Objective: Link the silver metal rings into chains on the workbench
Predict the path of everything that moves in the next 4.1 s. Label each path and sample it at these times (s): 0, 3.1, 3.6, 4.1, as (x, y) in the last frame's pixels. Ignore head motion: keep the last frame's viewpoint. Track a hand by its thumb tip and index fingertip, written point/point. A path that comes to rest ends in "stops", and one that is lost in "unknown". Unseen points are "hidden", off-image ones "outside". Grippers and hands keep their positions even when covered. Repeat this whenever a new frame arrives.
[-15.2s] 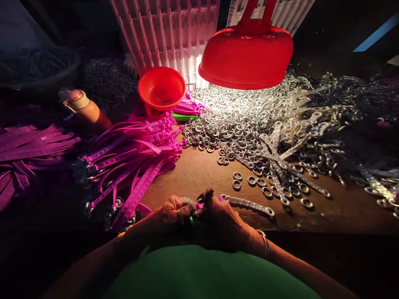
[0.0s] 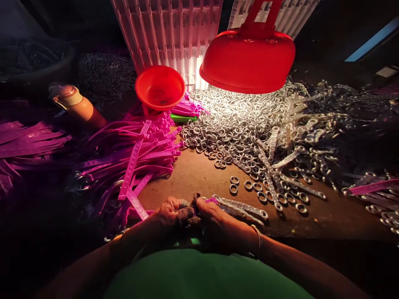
plain pink strap: hidden hidden (163, 148) (194, 167)
left hand: (199, 211)/(195, 223) (138, 160)/(133, 147) (165, 165)/(166, 150) (187, 176)/(189, 170)

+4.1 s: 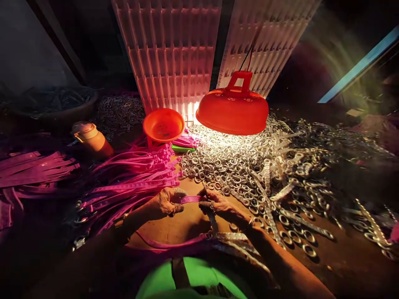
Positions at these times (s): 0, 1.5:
plain pink strap: (192, 199) (265, 154)
silver strip with ring: (213, 220) (285, 190)
left hand: (185, 209)/(188, 201) (188, 198)/(186, 196)
right hand: (199, 204)/(199, 203) (290, 157)/(297, 159)

